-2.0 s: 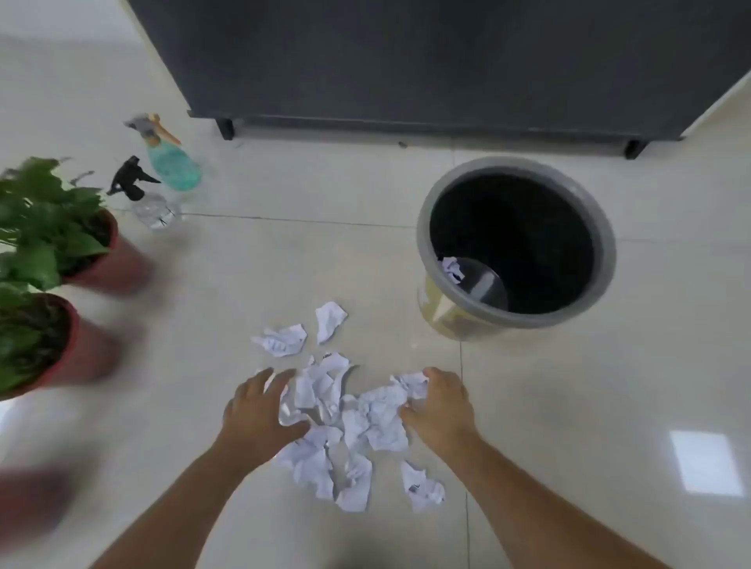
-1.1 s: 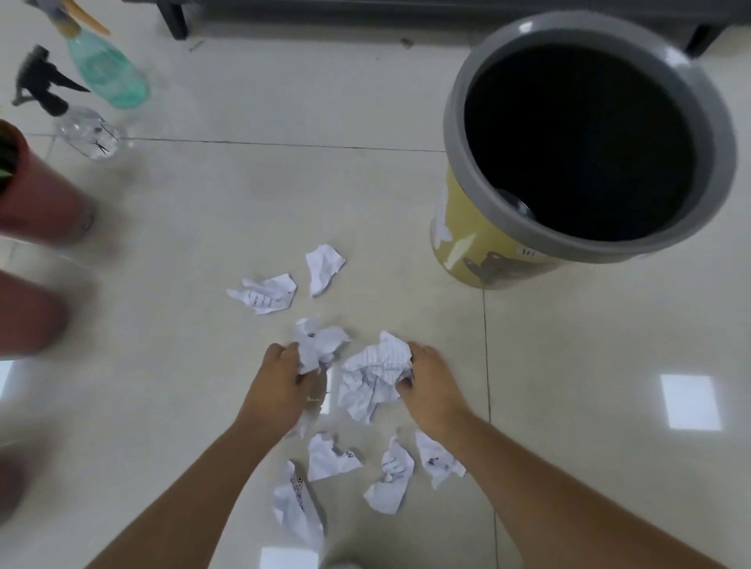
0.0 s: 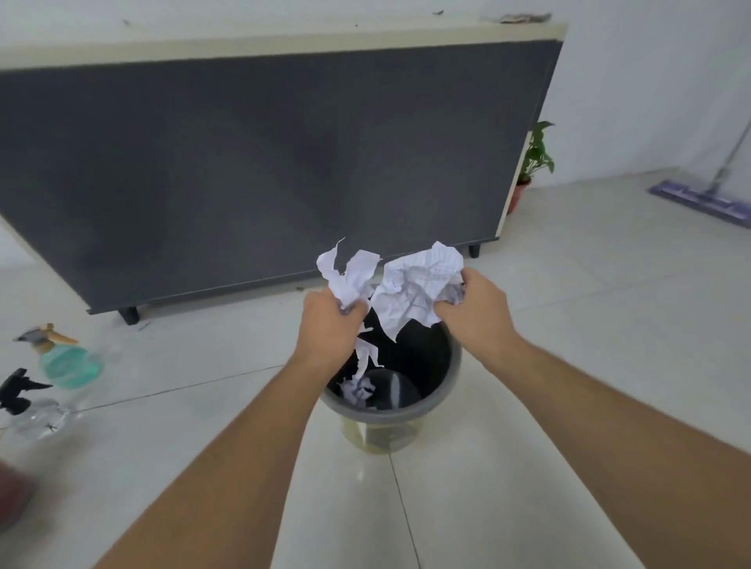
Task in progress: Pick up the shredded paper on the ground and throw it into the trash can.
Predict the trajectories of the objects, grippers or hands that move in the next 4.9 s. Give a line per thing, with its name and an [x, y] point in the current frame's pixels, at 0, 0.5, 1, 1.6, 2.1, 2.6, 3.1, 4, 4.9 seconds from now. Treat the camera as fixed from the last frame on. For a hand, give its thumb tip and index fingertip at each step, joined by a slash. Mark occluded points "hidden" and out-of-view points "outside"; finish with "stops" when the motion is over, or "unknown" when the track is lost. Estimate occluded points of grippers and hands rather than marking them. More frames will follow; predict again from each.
small bunch of white paper scraps: [349, 279] [370, 393] hidden hidden hidden hidden hidden hidden hidden
large bunch of crumpled white paper: [417, 285] [389, 329] [366, 372] stops
crumpled printed paper scrap: [195, 522] [195, 522] [195, 522] [211, 509] [241, 514] [259, 342] [354, 330] hidden hidden
small white paper scrap: [247, 481] [247, 481] [247, 481] [247, 481] [247, 481] [247, 481] [247, 481] [247, 481] [262, 496]
pair of crumpled white paper scraps: outside outside outside outside outside [324, 339] [405, 311] hidden hidden
left hand: [355, 305]/[348, 323] [335, 341]/[330, 311] [228, 490]/[209, 456] [272, 532]/[269, 487] [247, 517]/[239, 530] [276, 338]/[275, 347] [379, 331]/[358, 311] outside outside
right hand: [444, 299]/[446, 296] [399, 357]/[411, 300] [319, 521]/[330, 476] outside outside [319, 346]/[331, 341] [395, 323]/[413, 311] [273, 510]/[281, 463] [288, 514]/[292, 509]

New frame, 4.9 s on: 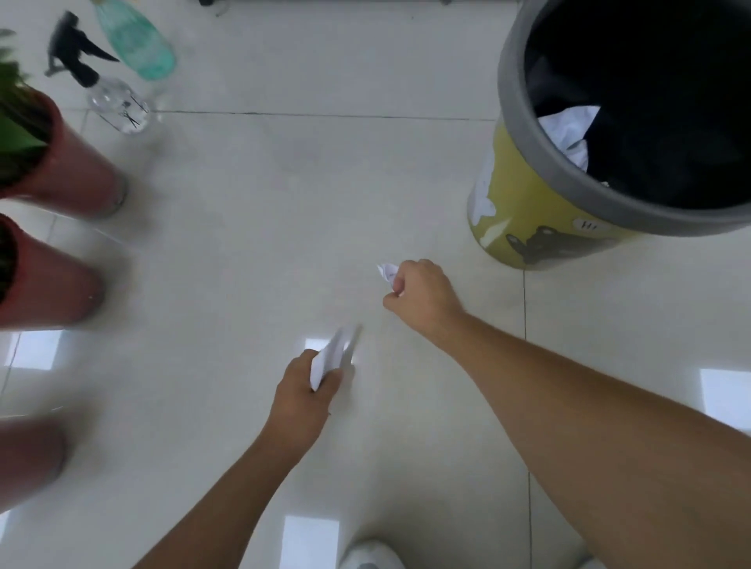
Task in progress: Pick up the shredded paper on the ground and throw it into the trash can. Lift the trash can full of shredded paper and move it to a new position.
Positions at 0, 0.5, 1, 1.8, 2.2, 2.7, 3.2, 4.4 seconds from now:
yellow trash can with gray rim: [628, 123] [628, 123] [628, 123] [649, 124] outside hidden hidden hidden
large bunch of crumpled white paper: [569, 134] [569, 134] [569, 134] [596, 162] [678, 120] hidden hidden hidden
small white paper scrap: [388, 273] outside outside hidden hidden hidden hidden hidden
pair of torn white paper scraps: [330, 358] outside outside hidden hidden hidden hidden hidden
left hand: [334, 368]/[333, 366] [382, 49]/[386, 28] outside [547, 37]/[506, 94] outside unknown
right hand: [396, 298]/[400, 295] [476, 42]/[496, 39] outside outside outside unknown

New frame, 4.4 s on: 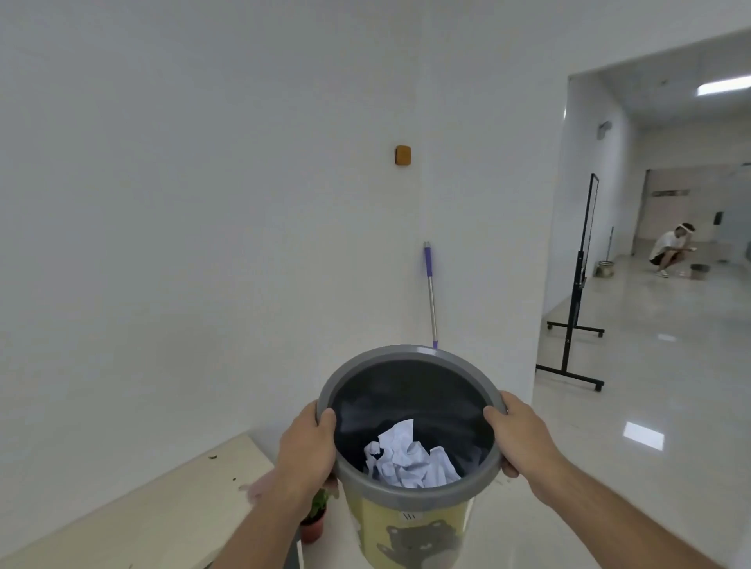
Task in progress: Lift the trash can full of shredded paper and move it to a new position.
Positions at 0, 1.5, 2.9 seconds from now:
yellow trash can with gray rim: [412, 448] [413, 558] outside
large bunch of crumpled white paper: [405, 459] outside outside
left hand: [325, 410]/[339, 415] [366, 557]/[367, 552] outside
right hand: [492, 411]/[479, 405] [462, 560]/[456, 551] outside

